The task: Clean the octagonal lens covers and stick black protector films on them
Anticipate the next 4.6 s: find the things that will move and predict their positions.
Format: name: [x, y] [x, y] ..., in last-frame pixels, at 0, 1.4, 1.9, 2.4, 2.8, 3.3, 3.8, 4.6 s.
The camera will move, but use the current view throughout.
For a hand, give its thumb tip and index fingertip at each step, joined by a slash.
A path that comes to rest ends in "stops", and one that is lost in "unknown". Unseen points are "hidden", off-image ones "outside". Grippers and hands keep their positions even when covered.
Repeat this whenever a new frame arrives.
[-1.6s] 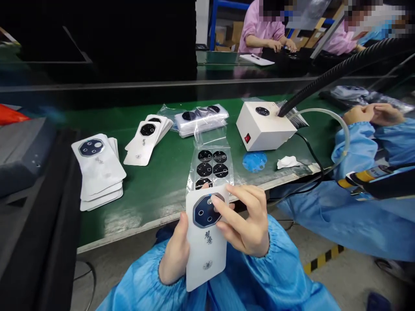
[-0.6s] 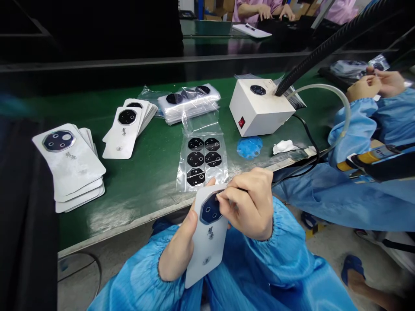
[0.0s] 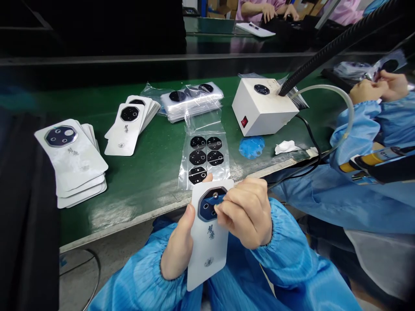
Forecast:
white phone back cover with octagonal lens: [210, 232] [321, 198] [334, 207] [248, 231] [192, 241] [163, 255] [161, 258] [184, 229]
left hand: [187, 201]/[206, 180] [318, 161]/[348, 177] [332, 170]/[374, 187] [248, 190]/[279, 206] [169, 201]/[201, 196] [148, 218]/[192, 212] [146, 220]/[192, 216] [168, 198]/[190, 186]

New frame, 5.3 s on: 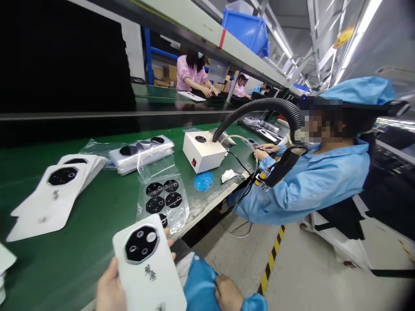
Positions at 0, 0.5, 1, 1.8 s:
white phone back cover with octagonal lens: [149, 271] [132, 310] outside [147, 309]
white cleaning cloth: hidden hidden [214, 271] [181, 277]
left hand: [129, 253]/[156, 235] [116, 281]/[145, 254] [107, 276]/[145, 252] [128, 274]/[169, 258]

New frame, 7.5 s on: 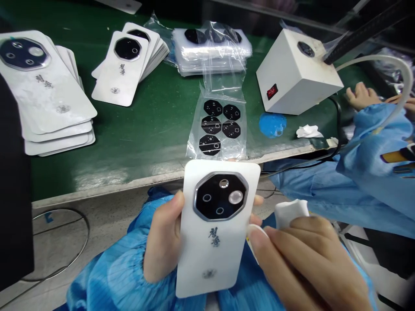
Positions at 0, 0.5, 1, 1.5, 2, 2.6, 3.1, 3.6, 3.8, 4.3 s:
white phone back cover with octagonal lens: [215, 229] [214, 237] [210, 228] [152, 181] [161, 166] [165, 170] [166, 169] [201, 223] [206, 220] [208, 214]
black octagonal protector film: [231, 129] [231, 129] [231, 129] [231, 129] [231, 129] [231, 129] [231, 129] [231, 129] [230, 108] [228, 106]
white cleaning cloth: hidden hidden hidden hidden [315, 55] [226, 65] [217, 68] stops
left hand: [183, 187]/[253, 189] [177, 186]/[252, 183] [179, 175]/[244, 178] [115, 141]/[167, 126] [123, 128]/[177, 124] [146, 138]/[178, 131] [145, 136]/[179, 128] [163, 159]/[254, 162] [165, 159]/[258, 159] [178, 157]/[256, 158]

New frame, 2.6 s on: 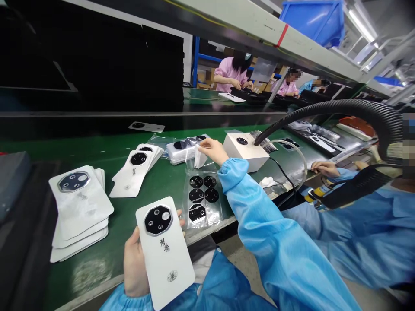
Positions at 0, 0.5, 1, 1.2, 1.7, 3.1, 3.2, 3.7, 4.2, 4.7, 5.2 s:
white phone back cover with octagonal lens: [165, 248] [166, 247] [190, 280] [192, 277] [193, 273] [201, 260] [201, 260] [202, 266] stops
black octagonal protector film: [211, 195] [211, 195] [211, 195] [211, 194] [210, 195] [199, 231] [200, 232] [201, 236] stops
left hand: [152, 224]/[173, 213] [150, 222]/[174, 210] [168, 244]/[214, 233] [169, 243]/[215, 232] [176, 240]/[215, 230] [186, 228]/[208, 224] [187, 229]/[206, 226] [194, 242]/[202, 215] [196, 242]/[202, 216] [197, 241]/[201, 218] [197, 240]/[202, 219]
right hand: [199, 148]/[202, 147] [211, 199]/[212, 191] [212, 201]/[212, 190] [212, 201]/[213, 190] [212, 201]/[213, 189] [208, 245]/[206, 216] [205, 249]/[203, 221] [206, 252]/[204, 224] [206, 253]/[207, 225] stops

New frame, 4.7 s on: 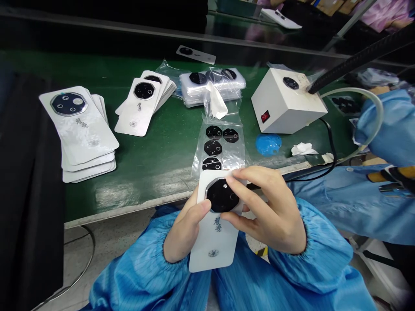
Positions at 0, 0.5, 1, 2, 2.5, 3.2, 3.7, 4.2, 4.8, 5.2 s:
white phone back cover with octagonal lens: [216, 223] [217, 221] [216, 222] [220, 227] [221, 227] [225, 225] [228, 225] [227, 233] [222, 225] [223, 217]
black octagonal protector film: [222, 195] [222, 196] [221, 195] [224, 198] [224, 197] [225, 197] [229, 201] [229, 202] [221, 190] [224, 189]
left hand: [213, 196]/[218, 172] [213, 195]/[219, 173] [212, 196]/[217, 174] [212, 200]/[223, 183] [220, 207]/[221, 177] [222, 204]/[215, 185] [224, 211]/[231, 196] [222, 211]/[228, 200] [219, 200]/[220, 192] [221, 201]/[224, 200]
right hand: [223, 212]/[228, 182] [223, 214]/[227, 184] [225, 205]/[226, 183] [226, 220]/[225, 185] [225, 220]/[226, 183] [242, 191]/[251, 199] [244, 194]/[258, 204] [241, 192]/[249, 201] [236, 199]/[240, 204] [228, 204]/[232, 205]

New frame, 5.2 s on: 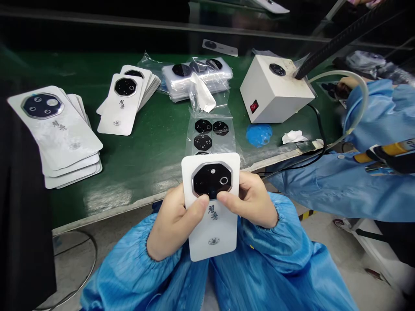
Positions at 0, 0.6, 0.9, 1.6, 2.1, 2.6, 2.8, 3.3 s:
white phone back cover with octagonal lens: [212, 208] [216, 220] [216, 216] [217, 216] [217, 219] [218, 218] [217, 210] [143, 113]
black octagonal protector film: [212, 181] [213, 179] [213, 180] [215, 186] [213, 189] [223, 195] [224, 187] [142, 87]
left hand: [209, 193]/[213, 192] [210, 190]/[214, 189] [210, 190]/[218, 194] [214, 200]/[222, 198] [201, 195]/[212, 211] [217, 180]/[210, 195] [224, 161]/[207, 178] [165, 113]/[132, 76]
right hand: [216, 195]/[220, 196] [222, 187]/[223, 197] [224, 184]/[224, 198] [223, 203]/[223, 205] [232, 191]/[239, 207] [228, 182]/[239, 193] [229, 164]/[241, 179] [206, 101]/[206, 112]

